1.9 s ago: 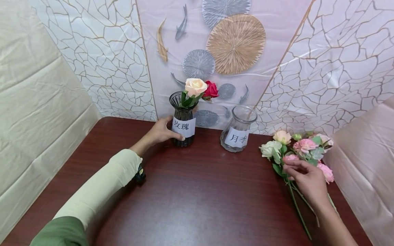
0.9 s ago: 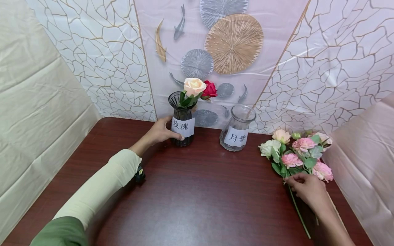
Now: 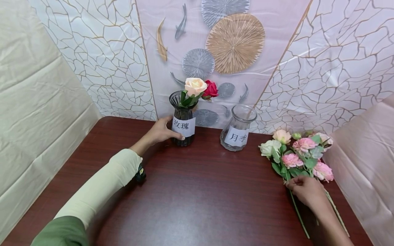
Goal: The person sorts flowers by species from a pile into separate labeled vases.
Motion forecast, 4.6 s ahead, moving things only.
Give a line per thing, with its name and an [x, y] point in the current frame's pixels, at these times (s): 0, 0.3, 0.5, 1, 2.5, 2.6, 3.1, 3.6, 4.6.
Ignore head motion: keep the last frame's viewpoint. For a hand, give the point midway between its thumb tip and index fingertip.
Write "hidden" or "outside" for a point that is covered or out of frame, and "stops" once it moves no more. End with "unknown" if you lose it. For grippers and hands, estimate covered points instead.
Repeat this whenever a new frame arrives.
peach long-stemmed rose: [281, 137] [280, 136] [278, 135] [275, 135] [283, 121] [287, 120] [306, 114] [318, 110] [329, 95]
right hand: [291, 183] [294, 181] [294, 177] [285, 173] [273, 165] [274, 164] [273, 159] [272, 150] [272, 136]

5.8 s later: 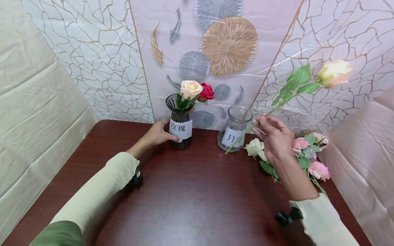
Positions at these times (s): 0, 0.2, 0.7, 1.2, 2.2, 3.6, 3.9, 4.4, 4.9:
peach long-stemmed rose: [334, 74] [334, 72] [339, 68] [338, 65] [333, 77] [276, 85] [258, 79] [249, 75] [244, 76]
right hand: [264, 117] [263, 113] [260, 104] [255, 97] [246, 85] [204, 100] [197, 103] [201, 102] [203, 99]

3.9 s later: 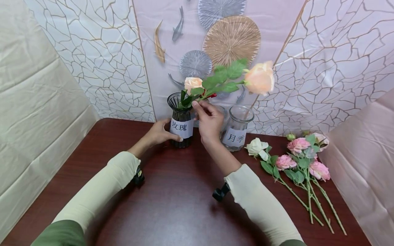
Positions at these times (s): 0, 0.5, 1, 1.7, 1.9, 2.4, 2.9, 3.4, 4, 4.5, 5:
peach long-stemmed rose: [260, 79] [251, 74] [246, 75] [230, 78] [227, 78] stops
right hand: [198, 102] [203, 102] [205, 98] [200, 103] [199, 101] [201, 113] [209, 126] [216, 135] [227, 144] [240, 145] [257, 148]

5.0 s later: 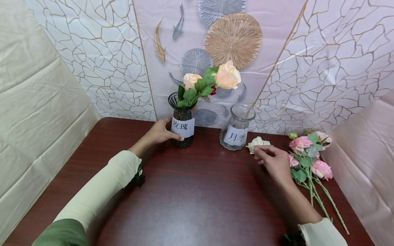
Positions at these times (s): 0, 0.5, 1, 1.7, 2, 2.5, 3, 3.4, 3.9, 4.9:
white rose: [258, 143] [258, 143] [260, 147] [253, 133] [252, 133] [253, 134] [253, 134] [251, 136] [253, 136] [269, 122]
right hand: [258, 147] [273, 156] [274, 168] [257, 158] [257, 155] [270, 166] [271, 171] [267, 172] [259, 174] [253, 164]

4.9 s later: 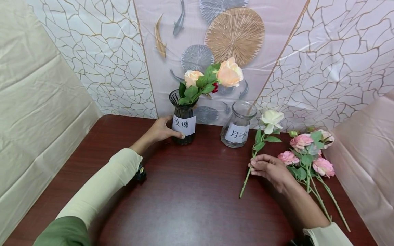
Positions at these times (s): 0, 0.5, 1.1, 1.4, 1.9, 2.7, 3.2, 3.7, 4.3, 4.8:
white rose: [271, 120] [287, 112] [304, 107] [308, 102] [315, 93] [323, 82] [331, 78] [330, 78] [318, 88] [307, 93]
right hand: [254, 161] [258, 151] [261, 141] [262, 136] [264, 128] [264, 118] [265, 112] [257, 106] [244, 103] [235, 99]

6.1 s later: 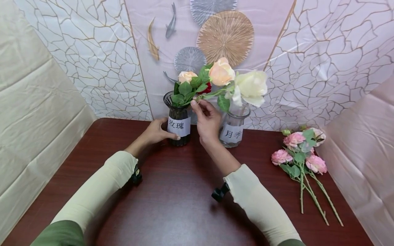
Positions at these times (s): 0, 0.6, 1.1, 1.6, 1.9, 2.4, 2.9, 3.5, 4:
white rose: [251, 88] [240, 89] [240, 90] [231, 87] [211, 88] [198, 90] stops
right hand: [197, 102] [200, 106] [239, 100] [248, 90] [224, 91] [221, 97] [232, 111] [237, 125] [247, 133]

